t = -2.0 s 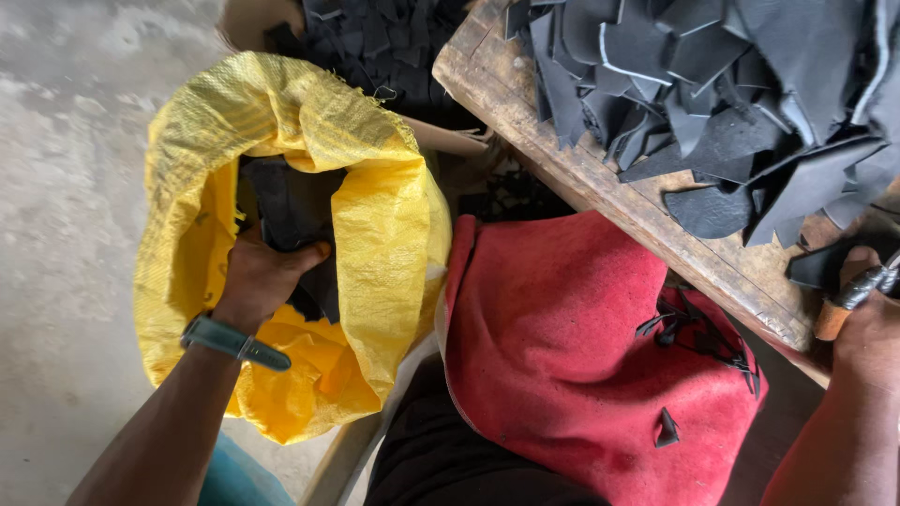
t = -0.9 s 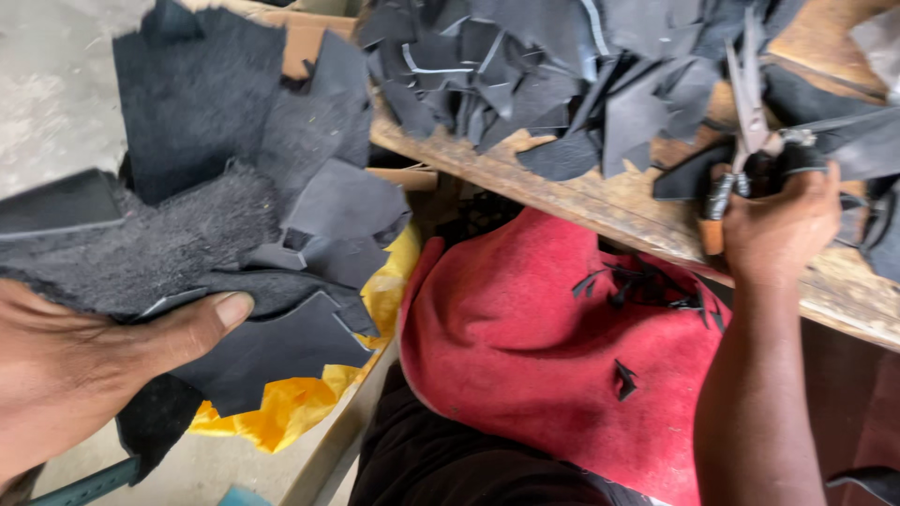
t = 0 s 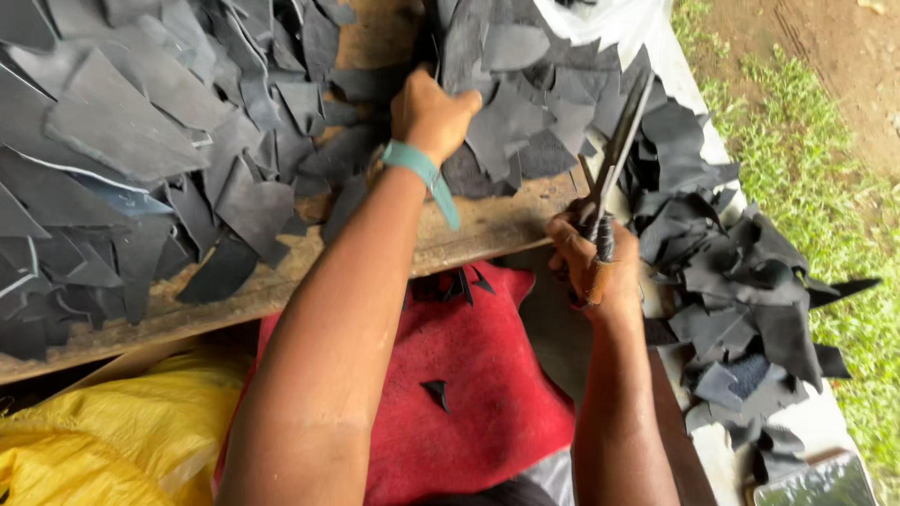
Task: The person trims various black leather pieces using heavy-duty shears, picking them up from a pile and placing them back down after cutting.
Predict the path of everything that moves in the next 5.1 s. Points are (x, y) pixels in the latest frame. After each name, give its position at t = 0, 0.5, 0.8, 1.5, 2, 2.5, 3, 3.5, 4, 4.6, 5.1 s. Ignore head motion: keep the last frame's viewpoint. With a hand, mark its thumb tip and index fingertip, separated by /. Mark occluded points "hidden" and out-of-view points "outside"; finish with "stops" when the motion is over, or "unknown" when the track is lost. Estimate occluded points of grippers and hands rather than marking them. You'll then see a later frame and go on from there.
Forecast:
heavy-duty shears: (605, 190) (534, 286) (538, 313) (570, 299) (521, 301) (493, 324) (491, 325) (500, 297) (538, 292) (509, 329) (499, 320)
notched black leather piece: (502, 129) (527, 148) (532, 119) (445, 239) (415, 289) (386, 284) (398, 260) (425, 289) (402, 261) (392, 259) (413, 325)
left hand: (482, 94)/(441, 79) (487, 164)/(460, 142) (508, 161)/(523, 144) (418, 248)/(417, 222) (412, 328)/(367, 250) (377, 308)/(342, 237) (394, 289)/(327, 199) (410, 293)/(397, 270) (379, 277)/(391, 254) (384, 283)/(377, 246) (395, 292)/(401, 300)
right hand: (556, 222)/(557, 231) (494, 300)/(500, 323) (495, 336)/(498, 358) (518, 307)/(507, 301) (456, 322)/(462, 313) (462, 341)/(462, 362) (458, 341)/(463, 359) (448, 320)/(455, 312) (492, 311)/(489, 312) (471, 344)/(471, 356) (455, 349)/(453, 347)

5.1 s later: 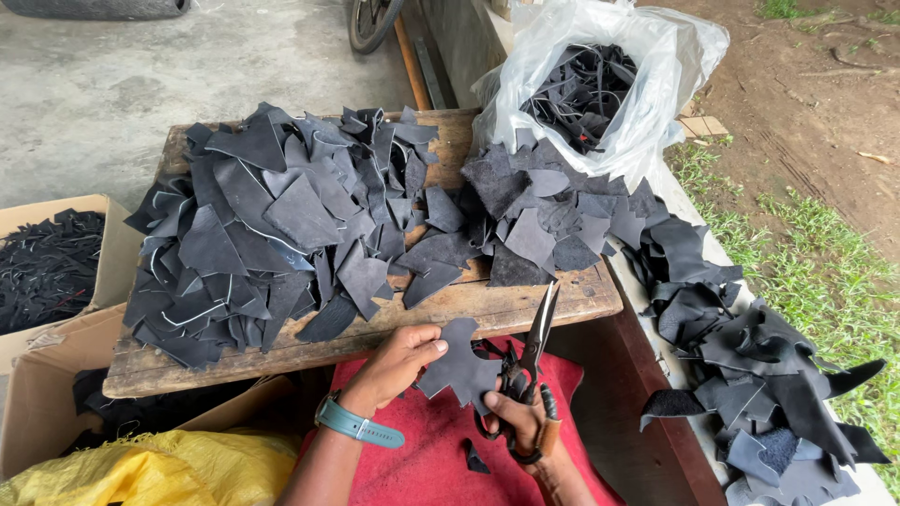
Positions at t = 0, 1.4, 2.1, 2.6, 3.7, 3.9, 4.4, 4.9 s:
heavy-duty shears: (529, 368) (485, 402) (487, 401) (489, 407) (518, 391) (518, 389) (511, 395) (510, 391)
notched black leather piece: (460, 367) (457, 297) (471, 326) (471, 331) (464, 383) (456, 385) (206, 131) (248, 145)
left hand: (446, 341)/(449, 350) (467, 330)/(464, 295) (478, 360)/(476, 322) (475, 344)/(473, 305) (469, 386)/(471, 352) (458, 378)/(460, 349) (207, 127)/(181, 100) (376, 219)/(371, 208)
right hand: (493, 391)/(491, 392) (468, 420)/(473, 431) (470, 412)/(476, 427) (473, 425)/(478, 446) (499, 406)/(499, 430) (500, 398)/(503, 423) (494, 405)/(496, 427) (490, 404)/(491, 421)

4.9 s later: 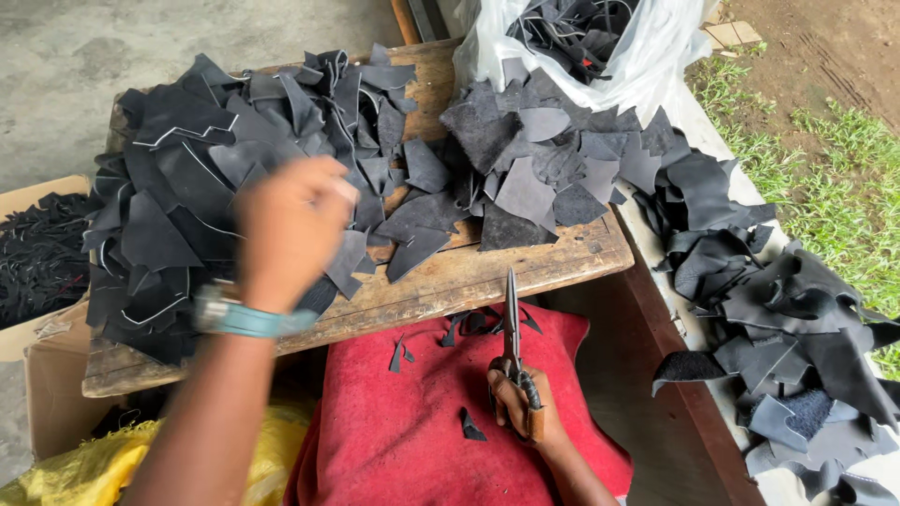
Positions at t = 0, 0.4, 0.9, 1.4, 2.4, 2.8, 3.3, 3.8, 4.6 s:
heavy-duty shears: (512, 358) (510, 358) (510, 357) (493, 365) (487, 383) (492, 367) (514, 363) (521, 362) (480, 379)
small grey-black leather piece: (525, 193) (513, 183) (495, 179) (446, 276) (449, 309) (464, 325) (176, 104) (170, 135) (170, 135)
triangular black leather piece: (513, 231) (513, 231) (513, 231) (513, 231) (513, 231) (513, 231) (513, 231) (522, 226) (438, 274)
left hand: (336, 191)/(329, 178) (517, 231)/(518, 199) (496, 201)/(503, 193) (442, 309)/(413, 252) (459, 327)/(453, 292) (477, 347)/(472, 308) (195, 112)/(159, 69) (518, 228)/(502, 214) (456, 306)/(452, 270)
right hand: (491, 373)/(494, 390) (491, 371)/(495, 389) (490, 369)/(496, 390) (479, 392)/(482, 395) (471, 404)/(476, 421) (478, 385)/(481, 405) (498, 377)/(503, 403) (501, 375)/(506, 399) (467, 407)/(469, 410)

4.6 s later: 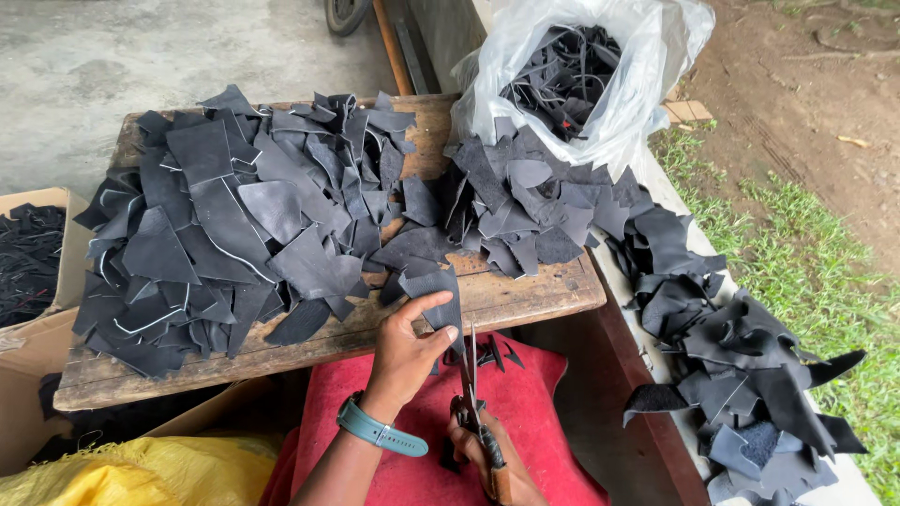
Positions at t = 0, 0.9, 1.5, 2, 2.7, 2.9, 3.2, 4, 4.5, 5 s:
heavy-duty shears: (470, 405) (477, 403) (488, 402) (498, 395) (496, 395) (493, 392) (496, 392) (490, 398) (505, 390) (503, 395)
triangular black leather piece: (437, 299) (441, 302) (464, 335) (476, 355) (216, 132) (205, 150) stops
narrow black leather strip: hidden hidden hidden hidden hidden hidden (499, 157) (453, 267) (472, 342) (465, 307)
left hand: (454, 330)/(452, 297) (457, 338)/(453, 300) (478, 371)/(474, 317) (485, 383)/(484, 332) (272, 154)/(248, 127) (431, 185)/(426, 171) (506, 174)/(488, 156) (444, 296)/(459, 259) (440, 361)/(466, 326) (444, 297)/(432, 273)
right hand: (456, 432)/(456, 435) (461, 425)/(466, 442) (468, 421)/(468, 439) (478, 409)/(477, 426) (480, 410)/(482, 430) (477, 409)/(480, 430) (479, 410)/(484, 431) (472, 415)/(475, 432) (486, 399)/(490, 423) (482, 406)/(486, 435)

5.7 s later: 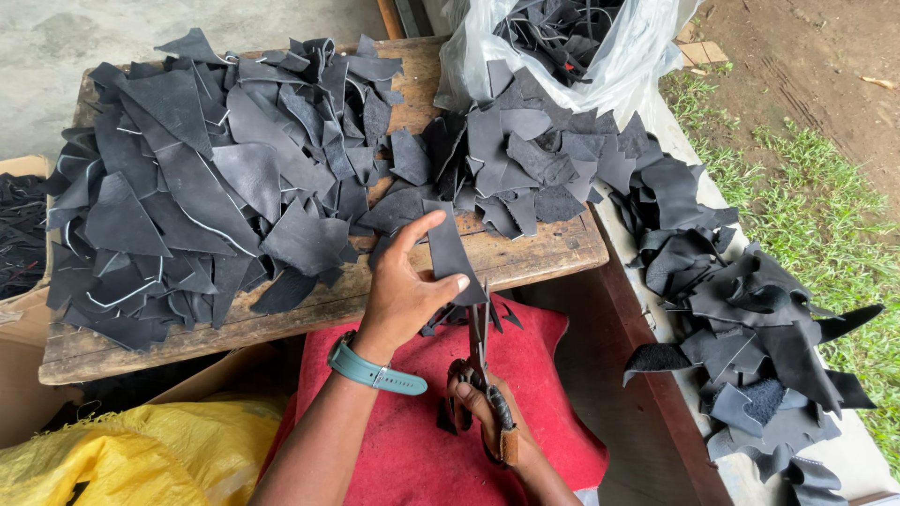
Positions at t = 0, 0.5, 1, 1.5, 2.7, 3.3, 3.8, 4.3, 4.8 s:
heavy-duty shears: (478, 368) (472, 364) (478, 365) (485, 362) (503, 357) (517, 350) (510, 349) (491, 355) (468, 360)
narrow black leather strip: (451, 254) (448, 251) (456, 266) (474, 301) (216, 71) (205, 91) stops
curved black leather piece: (485, 135) (485, 135) (485, 135) (485, 135) (485, 135) (500, 151) (455, 174) (424, 252) (440, 273)
left hand: (458, 278)/(441, 214) (456, 278)/(449, 237) (460, 300)/(456, 249) (476, 333)/(477, 283) (234, 96)/(213, 55) (500, 132)/(506, 131) (448, 203)/(443, 146) (424, 277)/(414, 227) (444, 295)/(443, 258)
right hand: (461, 384)/(459, 400) (456, 382)/(461, 403) (462, 382)/(467, 399) (468, 377)/(469, 396) (486, 368)/(488, 390) (499, 362)/(499, 387) (494, 361)/(496, 386) (473, 373)/(477, 394) (457, 382)/(455, 382)

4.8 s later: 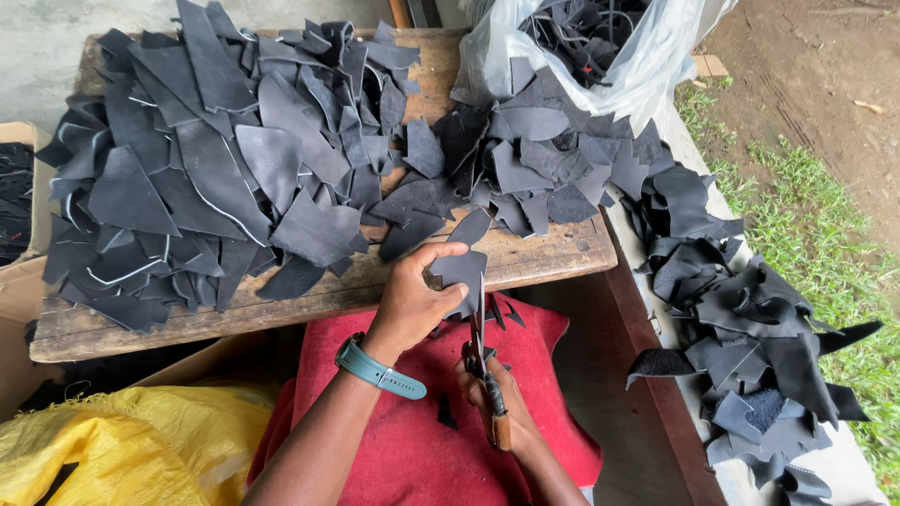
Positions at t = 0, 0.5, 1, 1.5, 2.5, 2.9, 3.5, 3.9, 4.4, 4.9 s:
heavy-duty shears: (478, 354) (491, 353) (508, 354) (507, 350) (515, 347) (493, 354) (482, 349) (490, 360) (476, 360) (487, 356)
curved black leather piece: (461, 264) (490, 290) (509, 318) (300, 121) (188, 67) stops
pointed black leather piece: (515, 170) (515, 170) (515, 170) (515, 170) (496, 129) (464, 215) (462, 236) (458, 232) (452, 233) (468, 254)
left hand: (463, 287)/(464, 250) (484, 319)/(488, 276) (502, 346)/(508, 290) (344, 184)/(322, 146) (497, 121)/(486, 115) (465, 214)/(461, 150) (453, 228)/(430, 177) (466, 256)/(465, 220) (465, 255)/(460, 219) (477, 278)/(477, 232)
right hand: (466, 376)/(464, 376) (472, 369)/(471, 385) (486, 366)/(483, 378) (490, 365)/(493, 390) (497, 360)/(498, 386) (476, 375)/(476, 388) (464, 376)/(471, 398) (471, 387)/(467, 398) (458, 386)/(463, 405) (472, 379)/(472, 384)

